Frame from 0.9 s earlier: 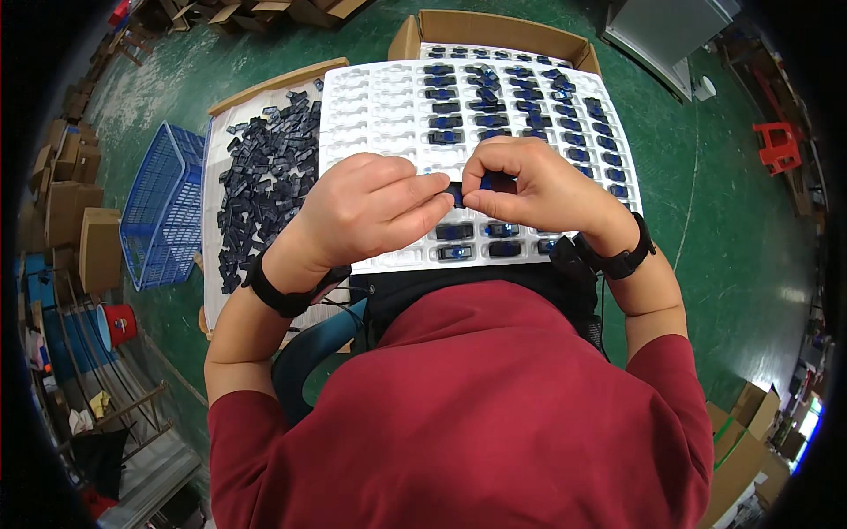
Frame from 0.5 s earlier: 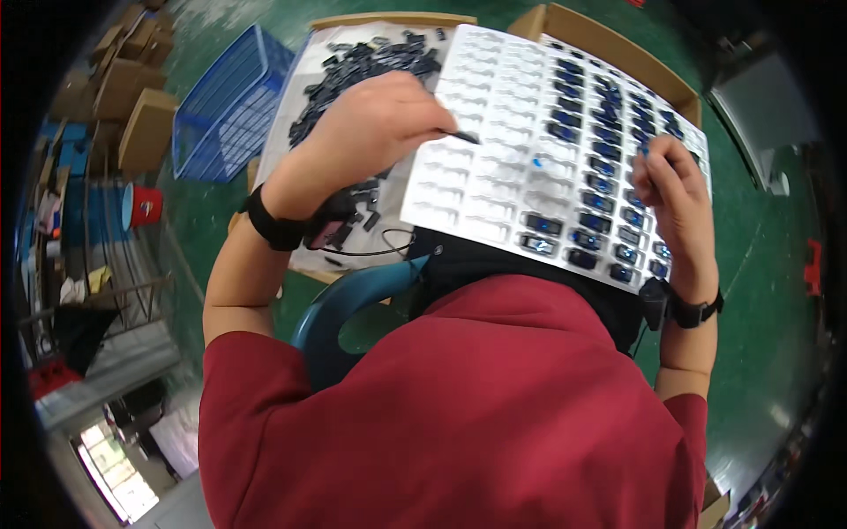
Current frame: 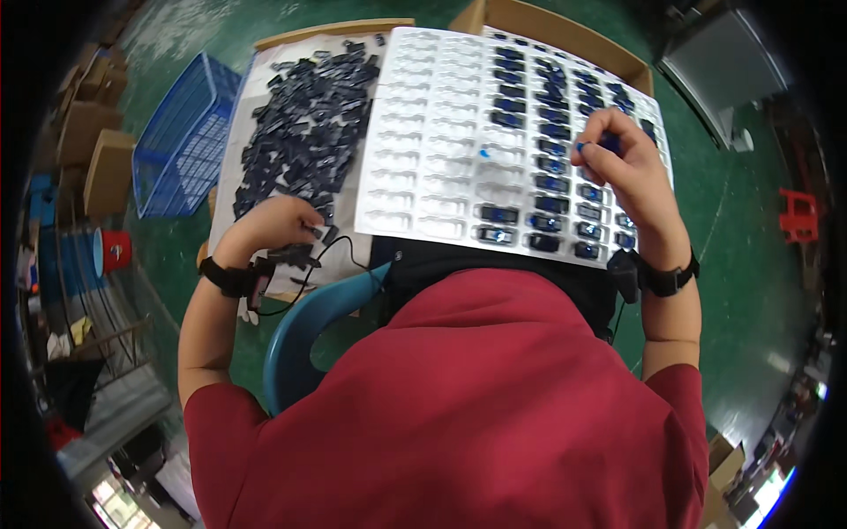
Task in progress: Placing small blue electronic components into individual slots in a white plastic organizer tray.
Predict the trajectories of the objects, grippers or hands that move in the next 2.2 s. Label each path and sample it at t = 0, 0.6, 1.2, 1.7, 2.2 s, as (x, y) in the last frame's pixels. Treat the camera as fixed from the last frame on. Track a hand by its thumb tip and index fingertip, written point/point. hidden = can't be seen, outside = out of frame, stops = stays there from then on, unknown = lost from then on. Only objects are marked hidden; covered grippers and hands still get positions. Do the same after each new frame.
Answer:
handful of small blue components: (605, 144) (611, 152) (605, 154) (601, 152) (583, 163)
dark plastic shell with blue insert: (498, 213) (516, 217) (516, 217) (513, 215) (544, 176)
small black component body: hidden hidden hidden (503, 217) (524, 208)
left hand: (311, 241)/(319, 226) (489, 219)/(496, 218) (486, 222)/(501, 222) (499, 204)/(515, 205) (508, 167)/(526, 163)
right hand: (587, 148)/(583, 140) (601, 160)/(585, 150) (594, 162)/(577, 155) (590, 160)/(574, 153) (566, 176)/(559, 166)

